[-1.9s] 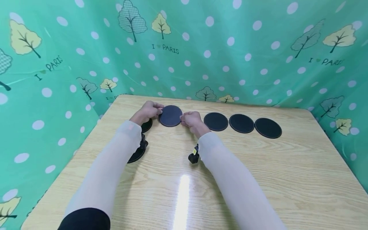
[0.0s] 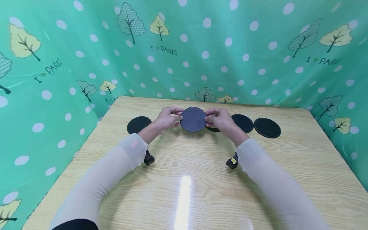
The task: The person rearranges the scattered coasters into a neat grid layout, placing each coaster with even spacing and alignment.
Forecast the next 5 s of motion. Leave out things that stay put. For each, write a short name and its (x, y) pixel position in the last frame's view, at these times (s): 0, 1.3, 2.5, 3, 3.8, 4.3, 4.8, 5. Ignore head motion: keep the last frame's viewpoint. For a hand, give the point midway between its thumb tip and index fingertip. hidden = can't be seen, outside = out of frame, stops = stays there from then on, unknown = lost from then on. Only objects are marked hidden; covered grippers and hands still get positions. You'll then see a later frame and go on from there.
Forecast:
round black coaster: (193, 119) (217, 140) (217, 143) stops
left hand: (181, 114) (204, 135) (205, 140) (205, 139) (203, 139) (188, 134) (165, 135) (155, 136)
right hand: (203, 116) (226, 135) (226, 142) (227, 141) (226, 139) (220, 130) (200, 130) (193, 131)

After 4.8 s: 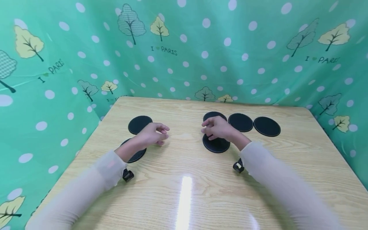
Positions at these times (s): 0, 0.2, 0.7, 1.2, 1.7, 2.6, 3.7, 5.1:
round black coaster: (133, 152) (133, 152) (133, 152) (133, 152) (131, 148) (135, 145) (154, 134) (187, 133)
left hand: (166, 134) (156, 135) (134, 137) (118, 141) (116, 143) (123, 142) (139, 131) (172, 131)
right hand: (200, 129) (193, 130) (171, 135) (152, 140) (142, 140) (144, 142) (163, 131) (195, 130)

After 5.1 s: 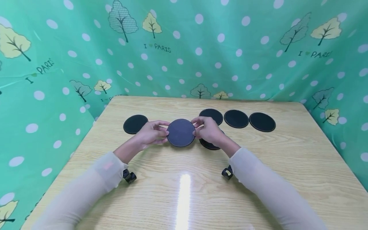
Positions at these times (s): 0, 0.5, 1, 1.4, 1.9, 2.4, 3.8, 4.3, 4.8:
round black coaster: (181, 133) (193, 135) (203, 136) (211, 137) (221, 137) (228, 137) (240, 137) (243, 138) (243, 138)
left hand: (167, 130) (179, 131) (189, 132) (198, 132) (208, 131) (215, 132) (229, 131) (230, 132) (231, 133)
right hand: (190, 128) (203, 131) (213, 132) (222, 133) (232, 133) (239, 134) (251, 134) (253, 135) (254, 136)

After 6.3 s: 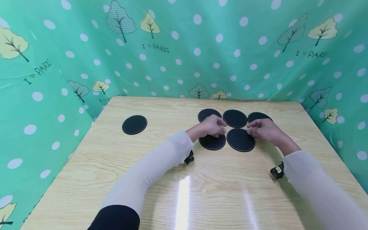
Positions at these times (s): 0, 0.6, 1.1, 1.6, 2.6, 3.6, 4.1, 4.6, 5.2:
round black coaster: (135, 125) (135, 125) (135, 125) (135, 125) (137, 126) (144, 127) (152, 125) (163, 124) (182, 120)
left hand: (225, 130) (193, 123) (160, 119) (134, 118) (127, 120) (134, 121) (140, 120) (151, 119) (170, 115)
right hand: (248, 130) (220, 123) (193, 120) (175, 120) (149, 123) (152, 123) (160, 122) (172, 120) (192, 116)

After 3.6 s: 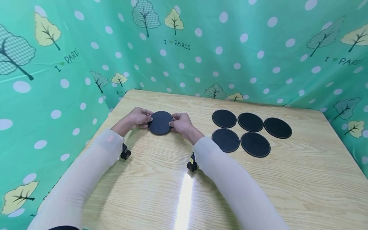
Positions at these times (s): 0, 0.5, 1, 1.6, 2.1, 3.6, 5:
round black coaster: (160, 123) (168, 121) (180, 121) (199, 119) (220, 122) (275, 140) (293, 152)
left hand: (150, 116) (156, 115) (167, 115) (187, 113) (207, 115) (261, 133) unknown
right hand: (168, 119) (176, 119) (188, 118) (209, 115) (231, 118) (289, 139) (306, 151)

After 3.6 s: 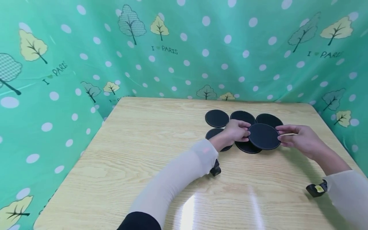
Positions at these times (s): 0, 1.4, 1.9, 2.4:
round black coaster: (264, 136) (283, 147) stops
right hand: (278, 134) (297, 144) stops

